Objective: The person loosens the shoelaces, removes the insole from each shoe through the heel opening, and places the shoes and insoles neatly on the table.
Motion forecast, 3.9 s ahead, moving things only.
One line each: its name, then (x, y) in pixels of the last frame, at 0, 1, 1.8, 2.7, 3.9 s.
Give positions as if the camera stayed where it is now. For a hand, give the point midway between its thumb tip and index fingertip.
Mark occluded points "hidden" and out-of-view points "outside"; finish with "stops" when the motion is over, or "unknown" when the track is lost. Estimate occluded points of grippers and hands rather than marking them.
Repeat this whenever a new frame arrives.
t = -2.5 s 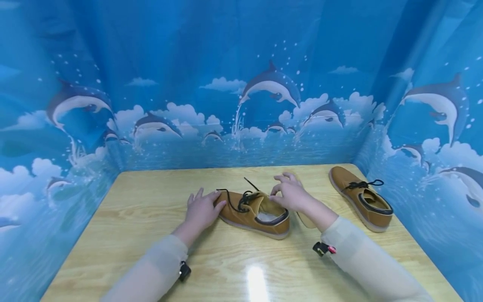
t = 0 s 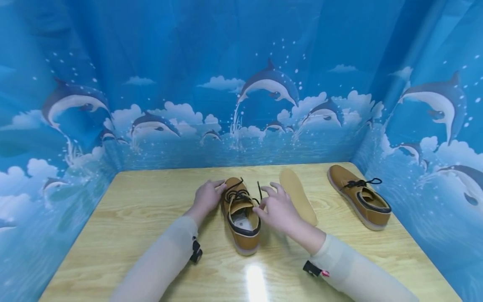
left hand: (225, 182) (226, 189) (220, 182) (238, 194) (255, 205)
right hand: (256, 214) (253, 217) (259, 207) (276, 192) (296, 184)

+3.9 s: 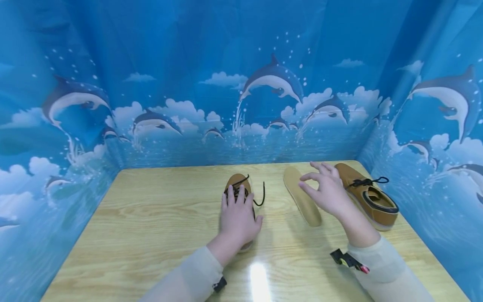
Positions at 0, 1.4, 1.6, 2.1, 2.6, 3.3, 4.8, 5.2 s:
brown leather shoe: (239, 210) (188, 210) (182, 209) (161, 210) (145, 211) (132, 210) (118, 207) (115, 207)
left hand: (258, 204) (197, 201) (189, 201) (169, 201) (153, 201) (139, 200) (125, 197) (123, 197)
right hand: (300, 183) (326, 176) (329, 176) (337, 175) (346, 175) (354, 175) (364, 179) (364, 179)

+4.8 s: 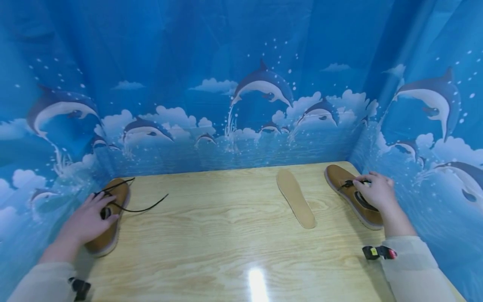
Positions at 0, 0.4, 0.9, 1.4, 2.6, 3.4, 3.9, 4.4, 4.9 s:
left hand: (116, 206) (114, 206) (119, 203) (132, 203) (178, 207) (192, 211) (205, 210) (215, 213) (223, 213)
right hand: (355, 180) (355, 180) (356, 180) (357, 179) (355, 182) (348, 186) (351, 189) stops

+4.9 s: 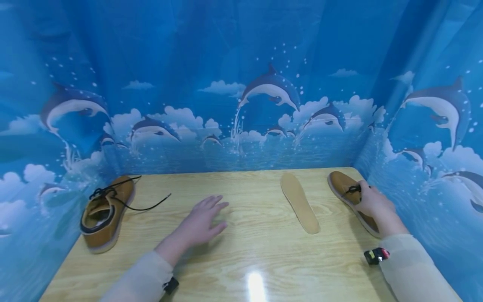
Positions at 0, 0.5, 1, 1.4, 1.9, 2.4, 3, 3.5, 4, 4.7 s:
brown leather shoe: (360, 204) (357, 204) (352, 200) (343, 196) (329, 196) (316, 196) (304, 199) (295, 202) (290, 205) (277, 212)
black shoelace: (354, 190) (352, 189) (348, 186) (340, 184) (326, 184) (314, 186) (299, 191) (289, 196) (284, 199) (272, 208)
right hand: (356, 197) (355, 197) (349, 193) (341, 191) (326, 191) (313, 192) (300, 198) (288, 201) (283, 204) (270, 213)

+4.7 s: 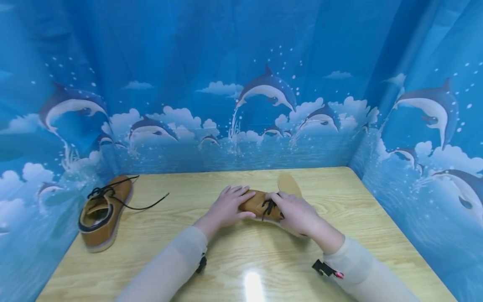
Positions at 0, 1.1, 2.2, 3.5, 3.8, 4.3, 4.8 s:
brown leather shoe: (274, 211) (266, 218) (267, 220) (251, 222) (249, 222) stops
black shoelace: (269, 206) (261, 217) (266, 212) (248, 216) stops
left hand: (256, 204) (248, 215) (248, 214) (228, 223) (224, 224) (218, 223) (217, 224)
right hand: (267, 211) (259, 220) (281, 221) (265, 220) (262, 222) (266, 220) (266, 221)

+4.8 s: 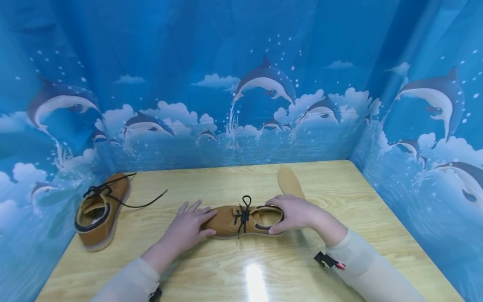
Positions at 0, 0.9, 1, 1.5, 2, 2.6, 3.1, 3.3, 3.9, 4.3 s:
black shoelace: (244, 214) (244, 216) (244, 216) (244, 217) (244, 217) (245, 212) (247, 208) (247, 208) (247, 205) (250, 200)
right hand: (266, 217) (237, 206) (237, 208) (240, 210) (242, 210) (243, 197) (245, 180) (246, 175) (248, 166) (250, 159)

